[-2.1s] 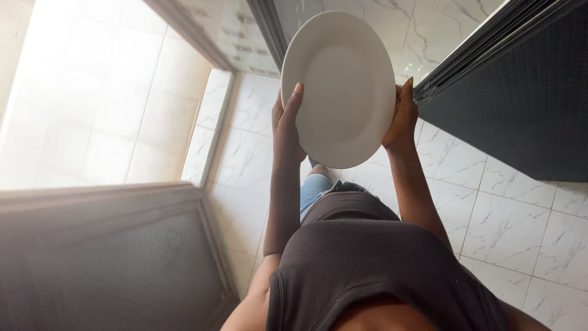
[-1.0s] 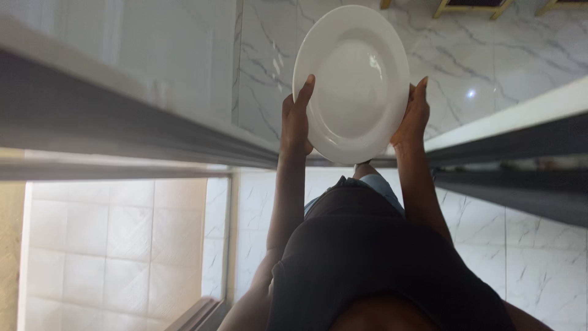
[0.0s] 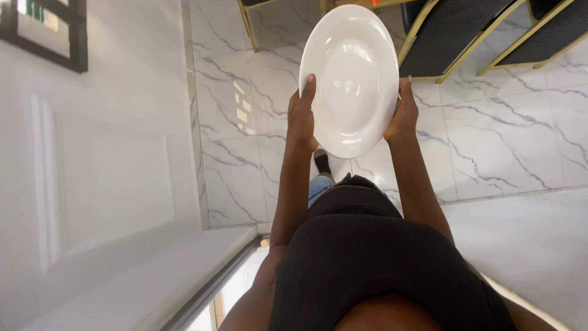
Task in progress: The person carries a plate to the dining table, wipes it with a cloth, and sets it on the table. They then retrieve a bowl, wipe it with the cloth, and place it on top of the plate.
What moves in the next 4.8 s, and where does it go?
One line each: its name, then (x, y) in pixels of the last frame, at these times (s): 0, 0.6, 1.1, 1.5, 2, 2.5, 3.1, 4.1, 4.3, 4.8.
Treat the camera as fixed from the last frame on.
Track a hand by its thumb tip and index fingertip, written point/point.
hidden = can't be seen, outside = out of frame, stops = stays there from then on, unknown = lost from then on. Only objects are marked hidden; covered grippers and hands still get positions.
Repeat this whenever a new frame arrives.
white ceramic plate: (349, 81) outside outside outside outside outside outside outside outside outside
orange cloth: (376, 2) (376, 2) (376, 2) (376, 2) outside outside outside outside outside outside
left hand: (311, 77)/(316, 76) outside outside outside outside outside outside outside outside outside
right hand: (410, 78)/(389, 78) outside outside outside outside outside outside outside outside outside

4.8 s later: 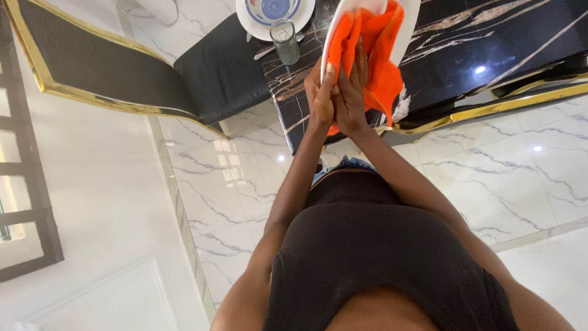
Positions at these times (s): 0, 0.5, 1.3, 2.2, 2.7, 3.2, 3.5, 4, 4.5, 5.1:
white ceramic plate: (369, 41) (367, 45) (377, 44) (377, 52) (356, 85) (362, 59) (352, 37) (357, 34) (352, 38) (374, 33)
orange cloth: (372, 57) (398, 52) (388, 62) (432, 43) (412, 39) (422, 48) (406, 50) (374, 46) (368, 42) (358, 59)
left hand: (330, 67)/(335, 49) (331, 71)/(335, 56) (341, 78)/(338, 53) (331, 109)/(326, 63) (328, 82)/(332, 65) (314, 55)/(319, 45) (298, 43)/(310, 41) (300, 49)/(313, 41) (304, 55)/(315, 52) (321, 57)/(329, 46)
right hand: (333, 83)/(336, 53) (374, 42)/(384, 12) (404, 13)/outside (422, 27)/(432, 7) (385, 49)/(397, 26) (413, 7)/(421, 3) (381, 46)/(412, 25) (314, 80)/(314, 51) (386, 45)/(376, 21) (357, 49)/(378, 12)

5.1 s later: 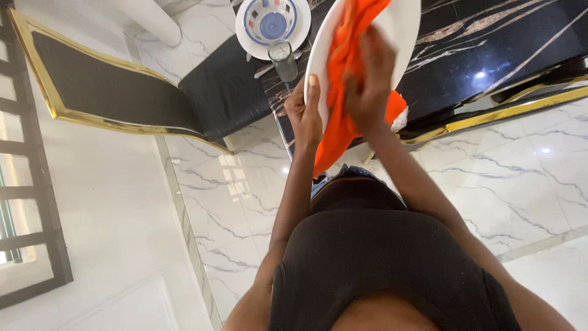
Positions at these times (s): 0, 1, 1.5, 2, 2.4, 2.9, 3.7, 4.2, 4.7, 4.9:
white ceramic plate: (363, 53) (366, 56) (352, 59) (364, 70) (367, 73) (354, 73) (354, 49) (350, 71) (348, 82) (348, 75)
orange cloth: (349, 78) (360, 95) (410, 79) (360, 85) (374, 85) (372, 92) (350, 120) (409, 81) (372, 88) (375, 89)
left hand: (313, 78)/(321, 67) (308, 67)/(322, 68) (302, 68)/(313, 89) (324, 79)/(330, 68) (331, 78)/(334, 66) (312, 74)/(314, 65) (316, 82)/(309, 65) (314, 93)/(307, 73) (327, 84)/(322, 71) (318, 81)/(311, 67)
right hand: (347, 70)/(364, 36) (349, 95)/(348, 73) (404, 38)/(419, 12) (357, 59)/(361, 32) (360, 50)/(384, 22) (381, 34)/(399, 15) (370, 76)/(362, 70) (399, 49)/(419, 29) (371, 55)/(390, 30) (391, 44)/(415, 22)

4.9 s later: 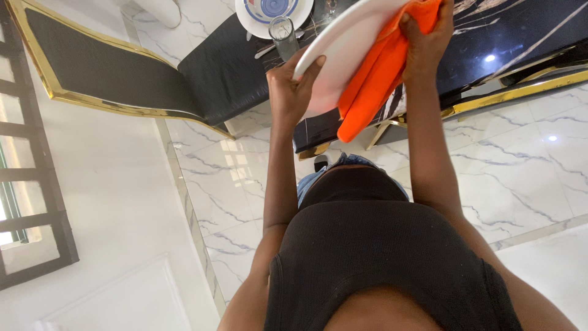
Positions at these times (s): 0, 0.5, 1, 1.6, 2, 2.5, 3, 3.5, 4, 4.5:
white ceramic plate: (354, 53) (364, 26) (349, 33) (340, 7) (323, 21) (368, 24) (341, 30) (332, 14) (315, 7) (322, 8)
orange cloth: (381, 69) (351, 66) (372, 82) (343, 83) (368, 61) (351, 60) (373, 69) (342, 81) (339, 87) (349, 83)
left hand: (322, 59)/(315, 44) (313, 50)/(315, 49) (313, 58)/(314, 57) (278, 47)/(288, 52) (277, 53)/(287, 55) (302, 58)/(310, 57) (292, 57)/(304, 63) (274, 49)/(290, 47) (263, 41)/(281, 46) (264, 51)/(277, 44)
right hand: (401, 20)/outside (334, 78)/(358, 44) (395, 12)/outside (319, 93)/(315, 70) (369, 35)/(390, 1) (310, 47)/(316, 18) (382, 26)/outside (312, 90)/(307, 69) (344, 61)/(361, 51) (359, 54)/(368, 44)

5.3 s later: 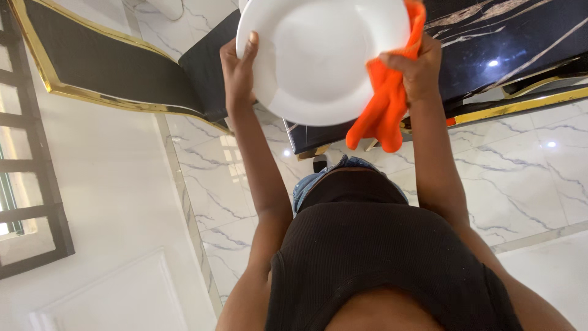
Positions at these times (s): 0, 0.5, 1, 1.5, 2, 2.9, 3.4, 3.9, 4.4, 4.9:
white ceramic plate: (325, 48) (331, 17) (328, 44) (323, 63) (328, 80) (319, 28) (302, 47) (352, 54) (351, 55) (345, 59)
orange cloth: (390, 90) (360, 92) (391, 81) (360, 125) (342, 134) (356, 125) (370, 83) (370, 71) (365, 85) (361, 83)
left hand: (256, 34)/(266, 37) (308, 60)/(296, 49) (286, 81)/(274, 62) (285, 43)/(281, 8) (302, 41)/(314, 49) (239, 51)/(257, 42) (227, 58)/(246, 75) (305, 58)/(301, 82) (322, 64)/(314, 84) (313, 69)/(306, 87)
right hand: (384, 56)/(390, 35) (380, 49)/(384, 35) (389, 52)/(394, 37) (366, 64)/(352, 59) (340, 80)/(331, 88) (357, 61)/(355, 57) (393, 38)/(387, 34) (322, 68)/(322, 41) (392, 15)/outside (384, 13)/outside

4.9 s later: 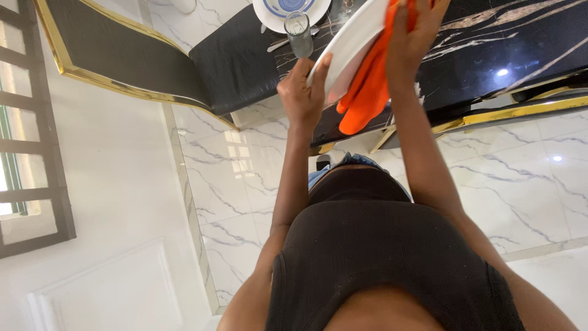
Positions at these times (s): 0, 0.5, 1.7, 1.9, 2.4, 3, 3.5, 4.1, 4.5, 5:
white ceramic plate: (358, 51) (349, 57) (356, 32) (353, 41) (354, 36) (360, 42) (345, 29) (328, 23) (333, 28) (343, 44)
orange cloth: (373, 78) (412, 72) (364, 106) (394, 85) (386, 47) (368, 102) (362, 68) (376, 93) (343, 68) (358, 101)
left hand: (326, 59)/(317, 78) (310, 71)/(309, 58) (281, 49)/(293, 60) (294, 69)/(294, 60) (299, 59)/(316, 64) (327, 64)/(332, 89) (302, 49)/(312, 80) (268, 57)/(282, 43) (286, 51)/(299, 54) (312, 64)/(316, 94)
right hand: (401, 7)/outside outside (402, 49)/(386, 43) (435, 18)/outside (354, 57)/(377, 23) (407, 0)/(406, 0) (341, 84)/(348, 57) (399, 8)/outside (323, 92)/(317, 68) outside/(371, 4)

